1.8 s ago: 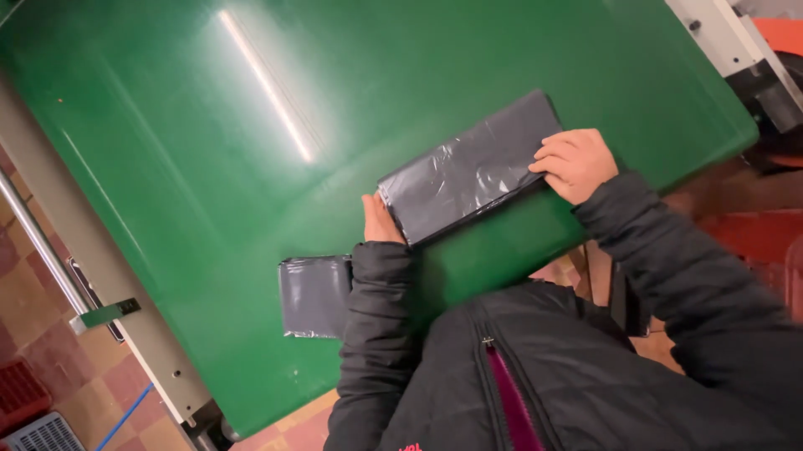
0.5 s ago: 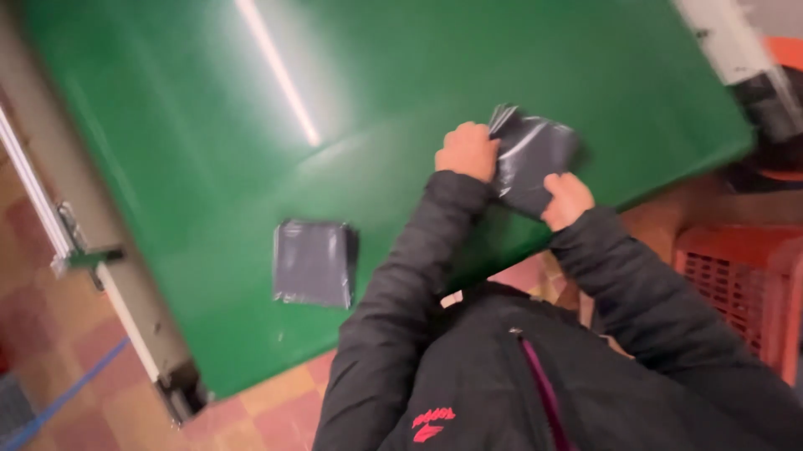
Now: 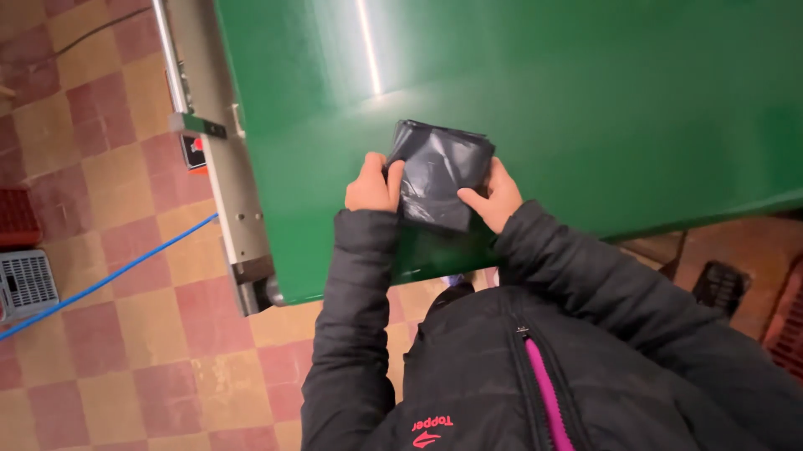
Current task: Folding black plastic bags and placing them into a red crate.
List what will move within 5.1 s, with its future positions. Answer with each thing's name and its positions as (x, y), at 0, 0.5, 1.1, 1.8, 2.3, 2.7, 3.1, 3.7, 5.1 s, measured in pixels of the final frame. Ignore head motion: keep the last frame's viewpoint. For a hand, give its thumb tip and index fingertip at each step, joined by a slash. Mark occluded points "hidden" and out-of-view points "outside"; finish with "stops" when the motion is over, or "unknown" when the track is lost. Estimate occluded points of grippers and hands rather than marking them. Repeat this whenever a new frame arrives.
black plastic bag: (439, 173) (449, 174) (652, 272) outside hidden hidden hidden hidden hidden
black plastic bag: (435, 192) (447, 182) (747, 325) outside hidden hidden hidden hidden hidden
black plastic bag: hidden hidden hidden hidden (472, 85) (374, 146) (374, 161) (411, 215) (382, 169)
left hand: (408, 164)/(393, 165) (431, 163)/(401, 149) (641, 269)/(660, 251) (762, 347)/(784, 339) (599, 302)/(613, 266) (385, 287)/(368, 261) (358, 314)/(356, 307) (318, 184)/(322, 190) (312, 193)/(303, 176)
right hand: (465, 189)/(475, 156) (465, 189)/(491, 142) (678, 287)/(703, 246) outside outside (476, 279)/(455, 247) (497, 286)/(492, 278) (446, 134)/(448, 127) (442, 184)/(434, 178)

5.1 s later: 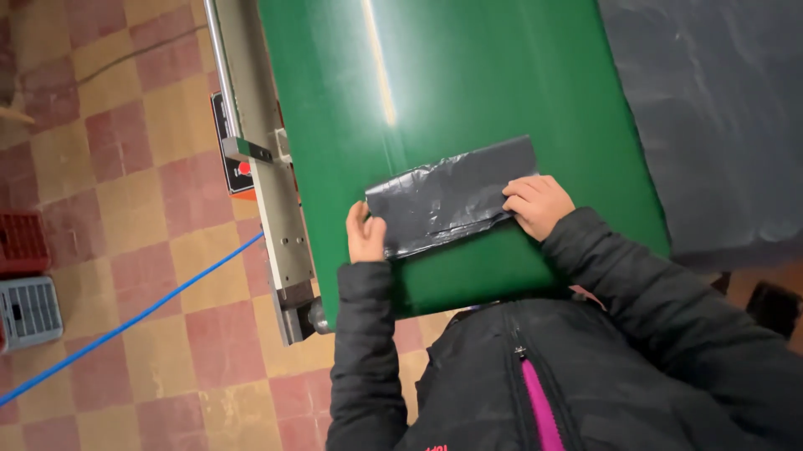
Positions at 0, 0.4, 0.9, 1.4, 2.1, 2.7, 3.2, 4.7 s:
black plastic bag: (452, 197) (457, 193) (436, 209) (505, 225) stops
black plastic bag: (715, 125) (715, 125) (715, 125) (715, 125) outside outside outside outside
left hand: (377, 220)/(367, 202) (422, 260)/(417, 259) (401, 211)/(394, 220) (627, 301)/(645, 250) (747, 290)/(789, 276) (658, 80)/(649, 79) (687, 62)/(658, 30) (741, 110)/(729, 135)
right hand: (514, 212)/(507, 207) (457, 256)/(436, 237) (465, 213)/(459, 212) (668, 308)/(648, 290) (798, 326)/(787, 291) outside (793, 7)/outside (765, 193)/(755, 189)

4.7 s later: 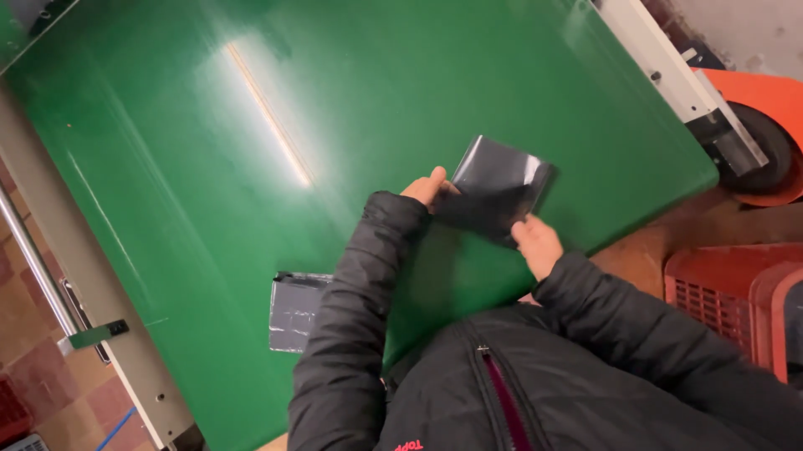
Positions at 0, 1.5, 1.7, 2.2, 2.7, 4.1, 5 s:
black plastic bag: (299, 312) (347, 268) (384, 273) outside outside hidden hidden
black plastic bag: (496, 188) (353, 257) (379, 268) outside outside hidden hidden
left hand: (451, 184)/(459, 200) (329, 257)/(309, 255) (374, 274)/(363, 257) (648, 282)/(665, 260) (592, 278)/(594, 253) (292, 360)/(287, 351) (217, 218)/(192, 212)
right hand: (510, 233)/(504, 230) (359, 271)/(367, 223) (409, 277)/(409, 217) outside outside (431, 279)/(423, 272) (302, 156)/(298, 143)

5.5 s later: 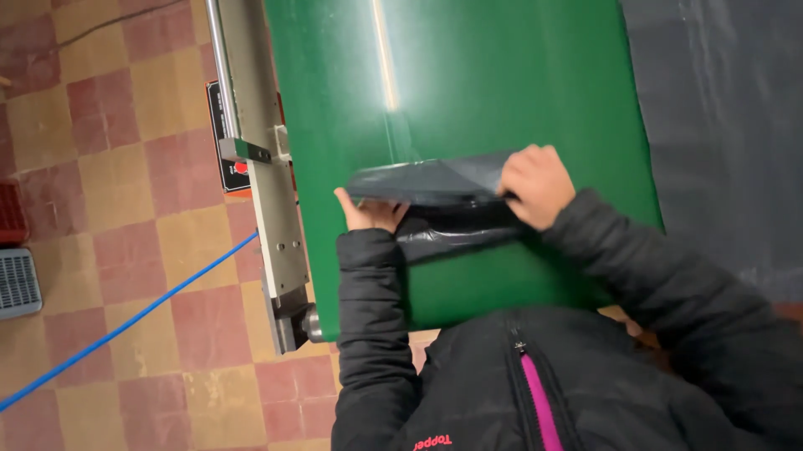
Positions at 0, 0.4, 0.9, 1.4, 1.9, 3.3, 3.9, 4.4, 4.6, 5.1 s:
black plastic bag: (445, 204) (471, 201) (487, 207) (461, 226) (584, 169) stops
black plastic bag: (721, 138) (721, 138) (721, 138) (721, 138) (643, 134) (653, 127) (699, 121) (748, 144) (749, 144) (795, 166)
left hand: (338, 188)/(386, 170) (398, 230)/(376, 204) (453, 238)/(454, 233) (421, 216)/(404, 224) (632, 274)/(654, 259) (595, 72)/(571, 63) (568, 127)/(590, 116) (682, 194)/(671, 191) (716, 121)/(698, 153) (791, 128)/(766, 116)
right hand: (508, 194)/(504, 188) (529, 217)/(523, 210) (474, 261)/(460, 253) (498, 239)/(484, 234) (651, 294)/(647, 264) (705, 30)/(718, 4) outside/(799, 127) (698, 212)/(688, 183) (735, 202)/(723, 193) outside

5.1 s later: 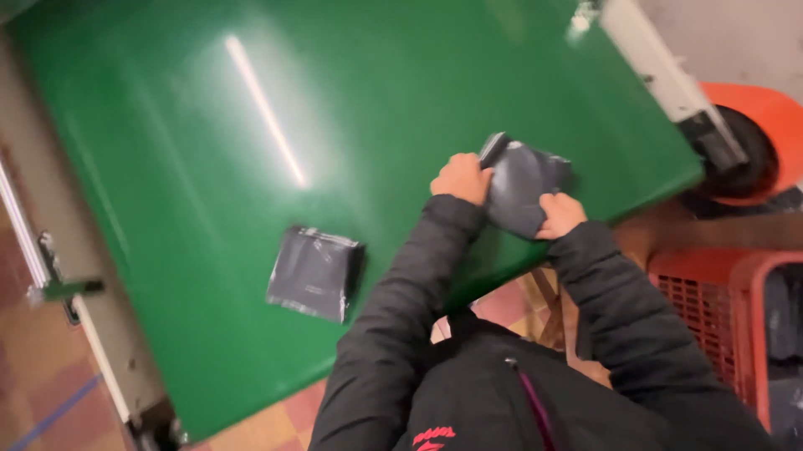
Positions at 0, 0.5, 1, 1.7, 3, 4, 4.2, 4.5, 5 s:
black plastic bag: (314, 273) (314, 273) (325, 239) (386, 262) outside hidden hidden hidden hidden
black plastic bag: (524, 188) (346, 225) (344, 218) (386, 246) outside hidden hidden hidden hidden
black plastic bag: hidden hidden hidden hidden (453, 240) (205, 342) (225, 394) (243, 438) (236, 351)
left hand: (491, 171)/(473, 166) (307, 245)/(295, 247) (293, 224)/(277, 227) (377, 253)/(359, 243) (572, 344)/(569, 336) (286, 440)/(278, 431) outside (219, 430)/(214, 425) (180, 317)/(171, 320)
right hand: (544, 195)/(541, 200) (391, 241)/(399, 205) (365, 231)/(370, 208) (406, 268)/(419, 205) outside (390, 375)/(371, 370) (426, 390)/(415, 386) (398, 314)/(391, 305) (280, 235)/(274, 219)

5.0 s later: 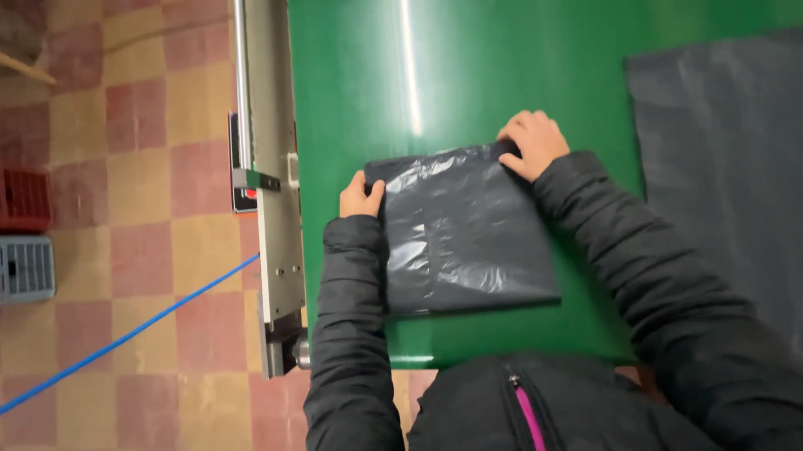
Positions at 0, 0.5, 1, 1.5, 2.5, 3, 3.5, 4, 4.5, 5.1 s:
black plastic bag: (460, 229) (472, 209) (516, 238) (532, 250) (549, 292) (513, 294) stops
black plastic bag: (728, 175) (728, 175) (728, 175) (728, 175) (728, 175) (764, 222) (706, 298) (648, 207) (647, 211) (657, 215)
left hand: (382, 183)/(371, 182) (450, 194)/(455, 184) (400, 208)/(414, 197) (495, 261)/(481, 213) (483, 256)/(462, 251) (719, 362)/(721, 354) (661, 351)/(675, 346) (559, 142)/(546, 135) (564, 133)/(548, 131) (536, 154)/(583, 166)
right hand: (502, 157)/(505, 142) (497, 153)/(495, 142) (564, 271)/(561, 268) (503, 254)/(524, 210) (576, 307)/(556, 308) (717, 371)/(712, 347) outside (756, 151)/(760, 135) (717, 136)/(745, 100) (765, 249)/(761, 241)

